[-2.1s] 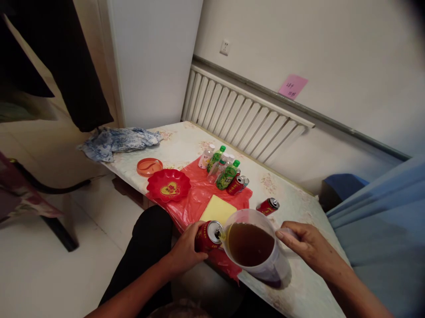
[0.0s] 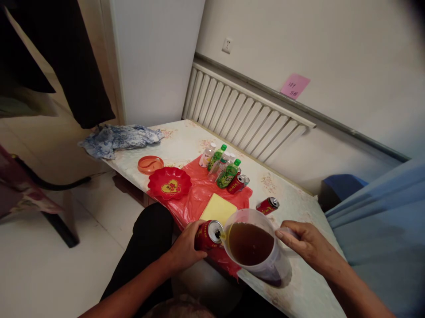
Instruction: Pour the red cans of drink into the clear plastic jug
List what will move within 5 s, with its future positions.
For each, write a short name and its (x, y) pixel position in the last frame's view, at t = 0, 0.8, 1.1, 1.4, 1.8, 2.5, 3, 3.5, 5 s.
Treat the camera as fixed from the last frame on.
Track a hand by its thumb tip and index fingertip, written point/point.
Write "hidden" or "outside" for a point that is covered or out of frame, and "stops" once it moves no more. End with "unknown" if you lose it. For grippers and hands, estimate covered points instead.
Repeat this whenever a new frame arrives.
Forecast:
clear plastic jug: (256, 248) (256, 249) (256, 249) (252, 247) (247, 230) (213, 175) stops
red drink can: (209, 236) (208, 236) (209, 237) (207, 237) (204, 232) (196, 226) (197, 221) (217, 224) (289, 227)
left hand: (203, 253)/(208, 223) (202, 253)/(209, 224) (201, 253)/(209, 224) (200, 254)/(207, 224) (197, 250)/(203, 221) (192, 248)/(196, 219) (192, 241)/(196, 213) (211, 243)/(213, 216) (222, 212)/(223, 208)
right hand: (274, 231)/(293, 245) (274, 231)/(294, 245) (273, 232)/(293, 246) (270, 230)/(287, 244) (273, 212)/(282, 229) (234, 172)/(236, 181) (228, 175)/(227, 182) (221, 237)/(224, 214) (282, 226)/(287, 225)

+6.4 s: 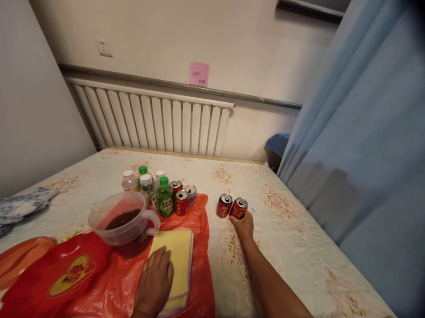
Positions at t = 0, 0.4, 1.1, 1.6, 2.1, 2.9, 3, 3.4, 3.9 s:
red drink can: (181, 203) (181, 203) (181, 203) (181, 203) (181, 203) (182, 208) (184, 212) (189, 251) (178, 284)
left hand: (169, 262)/(170, 253) (170, 262)/(171, 253) (169, 263)/(170, 252) (168, 263)/(170, 253) (165, 266)/(170, 254) (165, 267)/(169, 256) (165, 267)/(169, 256) (164, 272)/(170, 255) outside/(176, 270)
right hand: (232, 216)/(240, 211) (233, 217)/(241, 208) (233, 217)/(240, 209) (236, 216)/(246, 209) (202, 215)/(203, 210) (180, 210)/(182, 194) (182, 214)/(185, 197) (191, 257)/(193, 230) (182, 307)/(177, 262)

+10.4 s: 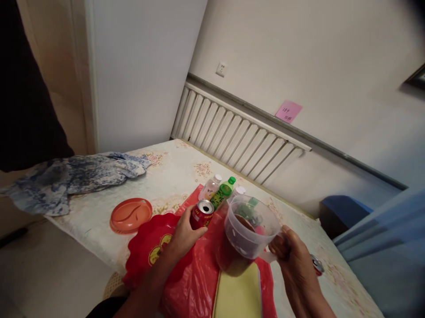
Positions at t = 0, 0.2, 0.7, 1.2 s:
clear plastic jug: (246, 235) (252, 243) (262, 249) (264, 251)
red drink can: (201, 215) (208, 221) (214, 227) (214, 228)
left hand: (204, 227)/(198, 206) (208, 235)/(206, 211) (211, 241)/(212, 218) (213, 243)/(214, 219)
right hand: (282, 226)/(289, 247) (289, 230)/(296, 253) (295, 229)/(304, 254) (290, 225)/(303, 251)

